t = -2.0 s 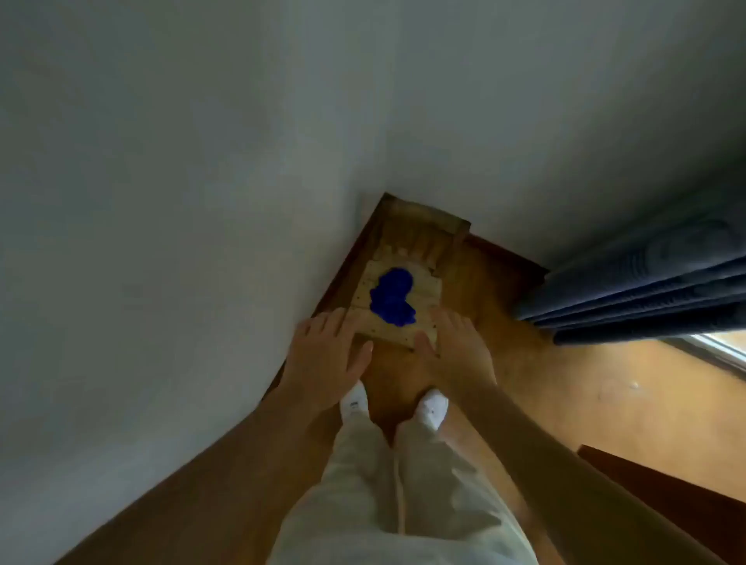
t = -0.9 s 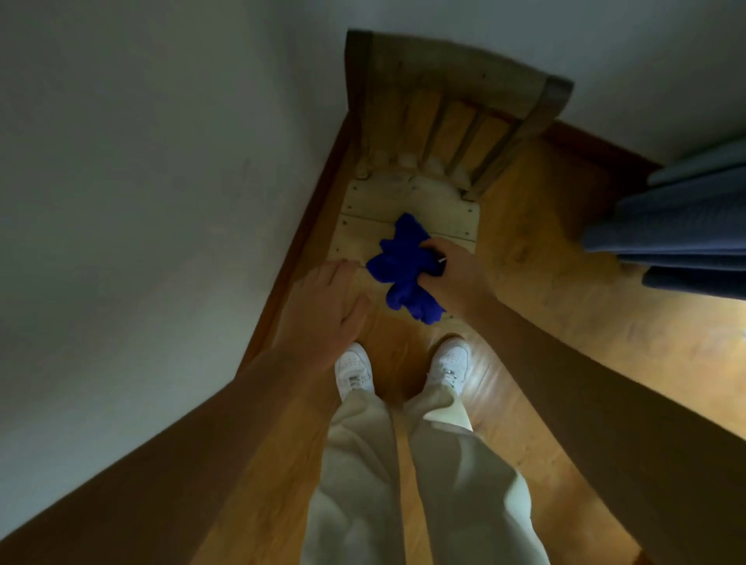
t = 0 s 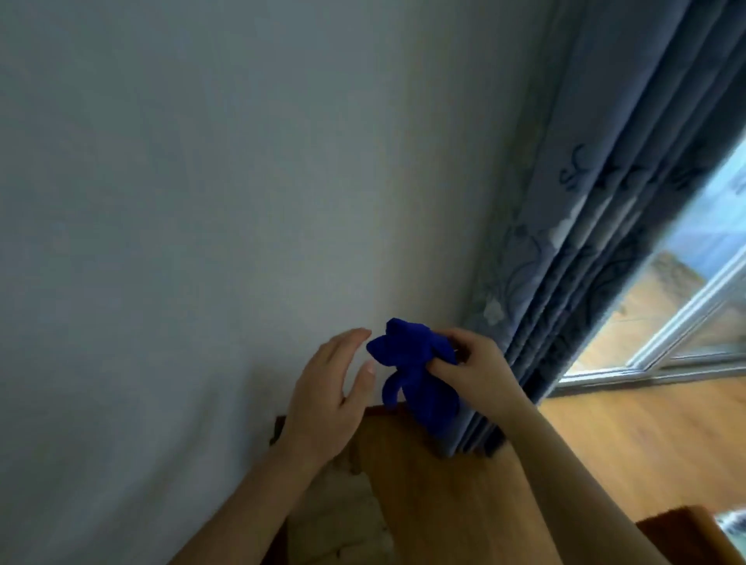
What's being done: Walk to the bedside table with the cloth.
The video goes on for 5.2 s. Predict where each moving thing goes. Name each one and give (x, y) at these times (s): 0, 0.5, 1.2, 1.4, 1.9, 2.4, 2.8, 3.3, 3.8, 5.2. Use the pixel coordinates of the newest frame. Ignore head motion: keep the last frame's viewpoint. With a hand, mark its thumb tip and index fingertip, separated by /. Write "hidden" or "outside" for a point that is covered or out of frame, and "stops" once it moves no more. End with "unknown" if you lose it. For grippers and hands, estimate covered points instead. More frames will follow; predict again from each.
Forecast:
blue cloth: (416, 368) (617, 481) outside outside outside outside outside outside outside outside
left hand: (371, 361)/(370, 330) (602, 481)/(606, 432) outside outside outside outside outside outside outside outside
right hand: (428, 360)/(421, 340) (630, 468)/(636, 435) outside outside outside outside outside outside outside outside

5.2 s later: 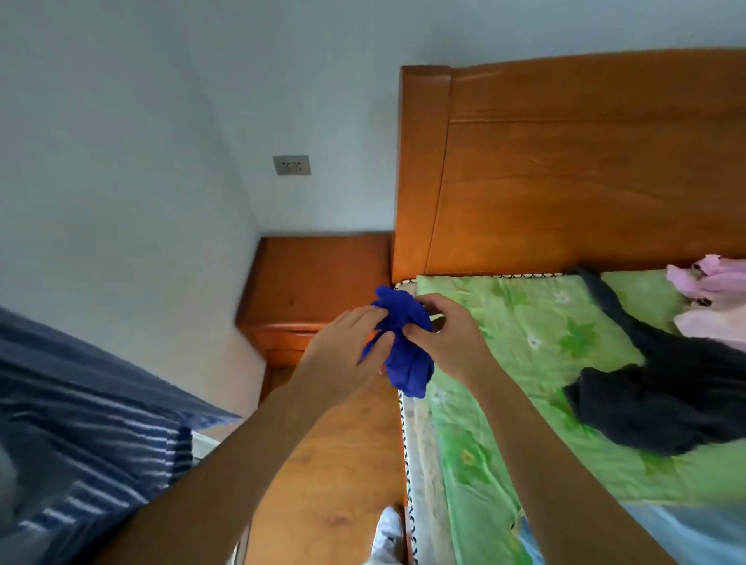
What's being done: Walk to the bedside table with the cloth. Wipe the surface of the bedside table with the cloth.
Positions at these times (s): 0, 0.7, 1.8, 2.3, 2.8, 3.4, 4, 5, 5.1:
blue cloth: (403, 340) (344, 269) (344, 302) (344, 306) (341, 307) (341, 309) (316, 291) (288, 265) (286, 263)
left hand: (390, 334)/(385, 314) (326, 262)/(329, 261) (304, 312)/(299, 312) (299, 327)/(297, 323) (310, 312)/(306, 307) (310, 316)/(307, 309) (280, 302)/(277, 298) stops
right hand: (409, 329)/(407, 307) (347, 263)/(346, 252) (341, 311)/(346, 296) (338, 313)/(348, 300) (337, 311)/(345, 297) (336, 310)/(344, 297) (300, 297)/(309, 279) (277, 269)/(281, 254) (273, 265)/(279, 251)

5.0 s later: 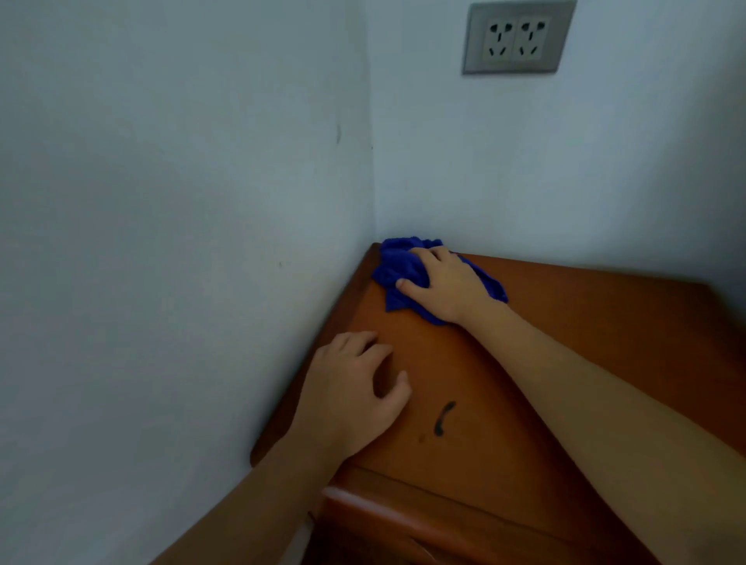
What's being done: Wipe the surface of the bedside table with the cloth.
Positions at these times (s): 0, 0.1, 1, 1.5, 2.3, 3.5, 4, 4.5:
blue cloth: (427, 277) (421, 272) (440, 286) (460, 288) (524, 340) (548, 312) (592, 327) (613, 343)
left hand: (401, 373)/(389, 353) (401, 371)/(388, 350) (400, 368)/(384, 353) (401, 369)/(386, 354) (421, 377)/(390, 357) (469, 399)/(449, 377) stops
right hand: (398, 279)/(412, 251) (389, 269)/(408, 245) (417, 299)/(419, 269) (433, 303)/(439, 264) (486, 356)/(506, 314) (505, 318)/(510, 291) (546, 326)/(556, 294) (560, 338)/(576, 297)

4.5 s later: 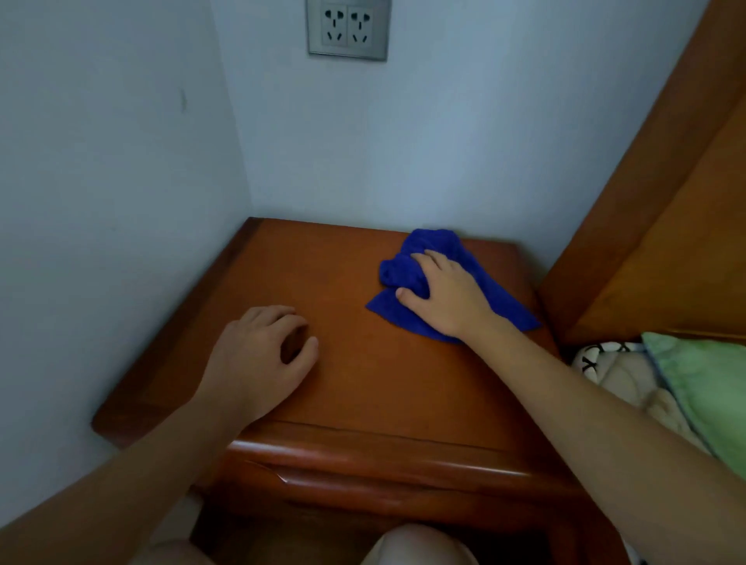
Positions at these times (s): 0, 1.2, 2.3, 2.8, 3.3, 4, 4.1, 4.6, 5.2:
blue cloth: (439, 289) (479, 262) (450, 333) (416, 263) (395, 302) (433, 404) (446, 389) (432, 388) (462, 384)
left hand: (315, 340)/(305, 327) (314, 340)/(306, 325) (314, 344)/(306, 328) (312, 342)/(306, 329) (310, 337)/(303, 329) (329, 411)/(320, 372) (325, 411)/(318, 377) (321, 407)/(315, 381) (353, 410)/(338, 381)
right hand: (399, 288)/(416, 255) (453, 252)/(478, 236) (402, 342)/(416, 298) (370, 255)/(394, 231) (347, 310)/(366, 273) (388, 410)/(411, 357) (398, 389)/(422, 347) (383, 396)/(407, 343) (411, 389)/(433, 336)

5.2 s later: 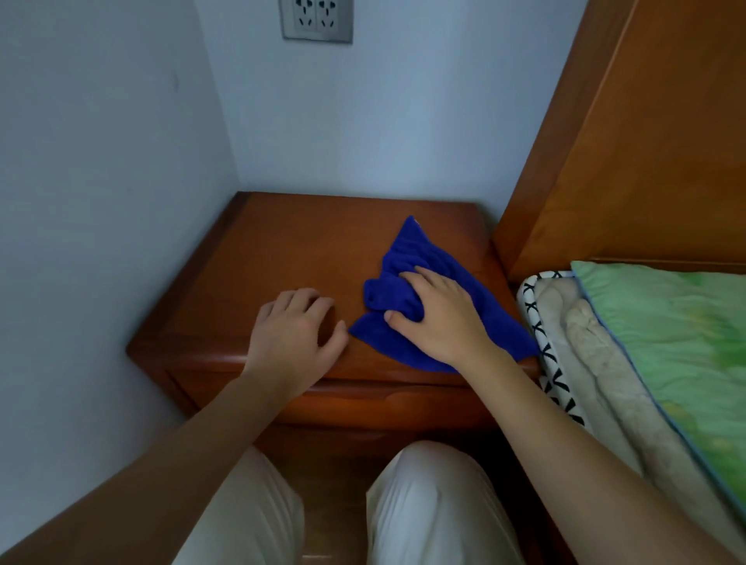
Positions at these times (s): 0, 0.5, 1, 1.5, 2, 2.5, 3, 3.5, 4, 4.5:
blue cloth: (428, 304) (455, 280) (456, 255) (442, 300) (437, 302) (408, 305) (400, 260) (350, 278) (347, 243) (358, 264)
left hand: (340, 325)/(327, 310) (348, 308)/(337, 294) (344, 311)/(336, 298) (341, 311)/(333, 298) (342, 311)/(334, 298) (307, 298)/(300, 287) (261, 303)/(259, 292) stops
right hand: (386, 309)/(403, 271) (419, 282)/(439, 253) (432, 258)/(450, 238) (403, 305)/(421, 267) (396, 307)/(411, 268) (365, 315)/(381, 269) (357, 261)/(380, 239) (315, 294)/(324, 255) (307, 245)/(327, 221) (326, 269)/(340, 242)

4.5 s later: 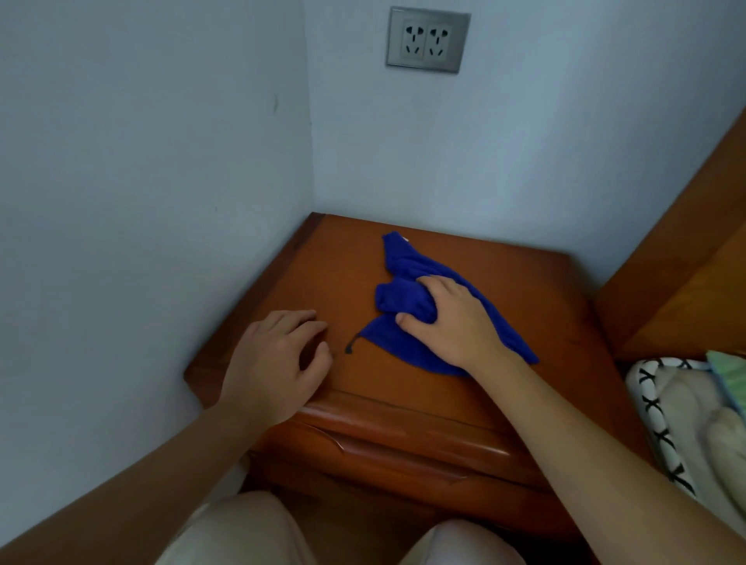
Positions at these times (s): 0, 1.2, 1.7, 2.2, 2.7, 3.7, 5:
blue cloth: (432, 312) (400, 318) (362, 261) (327, 274) (314, 262) (372, 331) (337, 375)
left hand: (322, 345)/(321, 330) (271, 332)/(272, 324) (263, 337)/(268, 323) (263, 336)/(268, 324) (262, 338)/(269, 325) (267, 342)/(267, 328) (242, 422)/(244, 379)
right hand: (397, 314)/(415, 283) (358, 317)/(379, 288) (322, 256)/(345, 235) (301, 287)/(305, 261) (280, 275)/(288, 250) (333, 340)/(353, 303) (282, 398)/(301, 347)

